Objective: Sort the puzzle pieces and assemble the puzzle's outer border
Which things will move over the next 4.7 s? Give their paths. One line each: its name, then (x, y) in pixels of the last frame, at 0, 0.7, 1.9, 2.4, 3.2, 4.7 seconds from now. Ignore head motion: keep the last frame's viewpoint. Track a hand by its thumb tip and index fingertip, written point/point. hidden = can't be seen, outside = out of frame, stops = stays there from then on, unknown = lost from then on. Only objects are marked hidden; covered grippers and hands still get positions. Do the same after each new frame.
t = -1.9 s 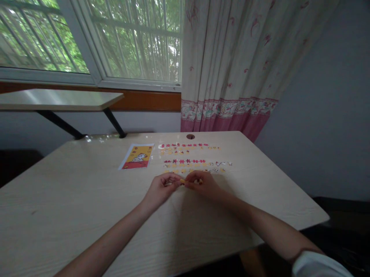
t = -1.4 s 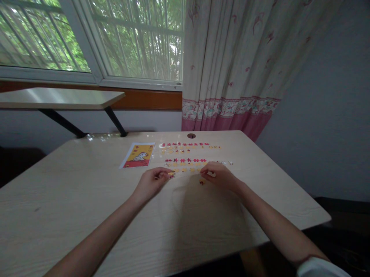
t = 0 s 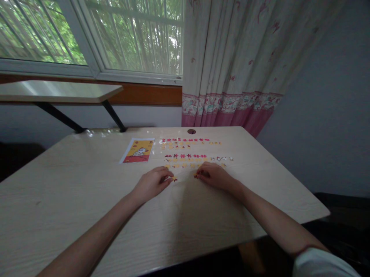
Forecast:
right hand: (199, 177)/(198, 175) (198, 176)/(197, 175) (198, 176)/(197, 175) (198, 176)/(198, 174) (206, 167)/(204, 166) (192, 143)/(188, 144)

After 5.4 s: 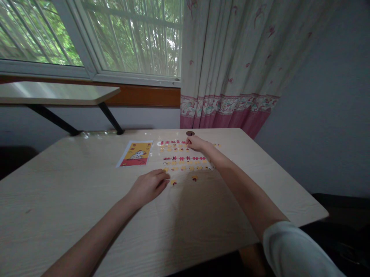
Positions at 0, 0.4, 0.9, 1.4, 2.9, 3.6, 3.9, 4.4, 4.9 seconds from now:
yellow edge puzzle piece: (188, 145) (188, 146) (186, 179) (181, 174) (185, 181) (186, 181) (185, 181) (190, 179) (193, 180)
left hand: (167, 180)/(169, 181) (168, 181)/(170, 181) (183, 182)/(184, 184) (179, 176)/(177, 180) (180, 182)/(181, 187) (181, 182)/(181, 187) (181, 182)/(181, 187) (181, 181)/(181, 182) (168, 178)/(171, 179)
right hand: (189, 146)/(186, 145) (189, 146)/(188, 147) (187, 182)/(189, 181) (189, 179)/(189, 179) (190, 180)/(189, 178) (190, 179)/(189, 177) (189, 181)/(188, 179) (195, 178)/(194, 180) (200, 176)/(198, 173)

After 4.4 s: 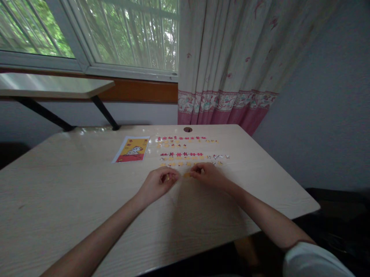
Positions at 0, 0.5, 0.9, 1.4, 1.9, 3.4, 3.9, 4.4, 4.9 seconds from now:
yellow edge puzzle piece: hidden hidden hidden hidden hidden (157, 144) (156, 143) (182, 163) (179, 169)
left hand: (177, 176)/(178, 178) (165, 174)/(168, 174) (165, 175)/(166, 177) (166, 175)/(167, 177) (170, 178)/(172, 178) (158, 143)/(158, 140) (155, 144)/(153, 145) (182, 165)/(180, 166) (178, 168)/(178, 170)
right hand: (191, 173)/(191, 176) (197, 171)/(195, 169) (195, 175)/(192, 175) (194, 176)/(190, 176) (194, 176)/(191, 176) (199, 169)/(197, 171) (199, 170)/(197, 171) (184, 170)/(183, 167) (181, 171)/(182, 174)

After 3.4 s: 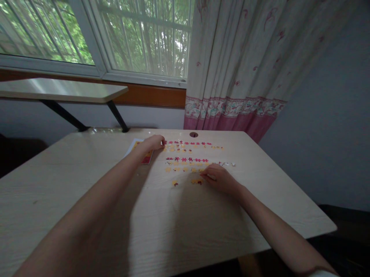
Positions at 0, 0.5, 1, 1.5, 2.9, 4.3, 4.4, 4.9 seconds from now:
yellow edge puzzle piece: (162, 147) (162, 147) (187, 169) (184, 174) (182, 180) stops
left hand: (164, 146)/(164, 143) (162, 147)/(160, 148) (188, 171)/(185, 172) (183, 173)/(183, 175) (171, 179)/(174, 179) (172, 186)/(178, 184) stops
right hand: (204, 176)/(202, 177) (204, 176)/(202, 177) (189, 176)/(189, 173) (186, 177)/(187, 180) (187, 177)/(188, 179) (198, 183)/(197, 183) stops

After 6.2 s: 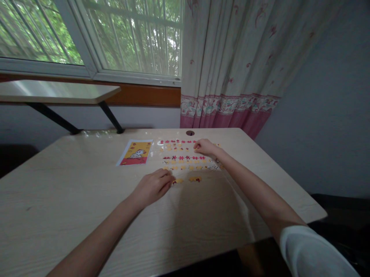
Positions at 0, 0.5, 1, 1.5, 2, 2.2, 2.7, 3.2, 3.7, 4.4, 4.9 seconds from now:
yellow edge puzzle piece: (195, 147) (195, 148) (188, 170) (183, 177) (187, 169) (193, 167) (185, 180) stops
left hand: (170, 182)/(174, 182) (170, 183)/(174, 183) (176, 185)/(181, 185) (181, 178)/(181, 182) (180, 180)/(180, 182) (174, 184)/(179, 181) (177, 187)/(182, 184) (179, 190)/(184, 184) stops
right hand: (196, 151)/(194, 149) (197, 151)/(194, 149) (189, 174)/(187, 171) (184, 180)/(183, 174) (190, 172)/(189, 167) (195, 168)/(194, 164) (189, 181)/(189, 178) (194, 182)/(192, 177) (194, 181)/(193, 179) (195, 180)/(191, 178) (195, 181)/(188, 182)

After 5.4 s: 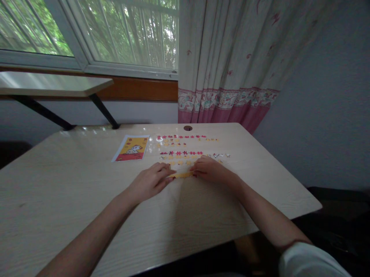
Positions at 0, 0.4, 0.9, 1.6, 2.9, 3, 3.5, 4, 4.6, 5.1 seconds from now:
left hand: (171, 179)/(177, 173) (166, 180)/(175, 178) (164, 180)/(175, 178) (165, 179)/(175, 177) (161, 179)/(174, 178) (161, 179)/(174, 178) (162, 177)/(171, 174) stops
right hand: (195, 174)/(192, 173) (197, 173)/(195, 176) (195, 173)/(191, 175) (187, 179)/(181, 178) (197, 173)/(193, 174) (197, 175)/(192, 175) (197, 174)/(191, 172) (197, 174)/(194, 173) stops

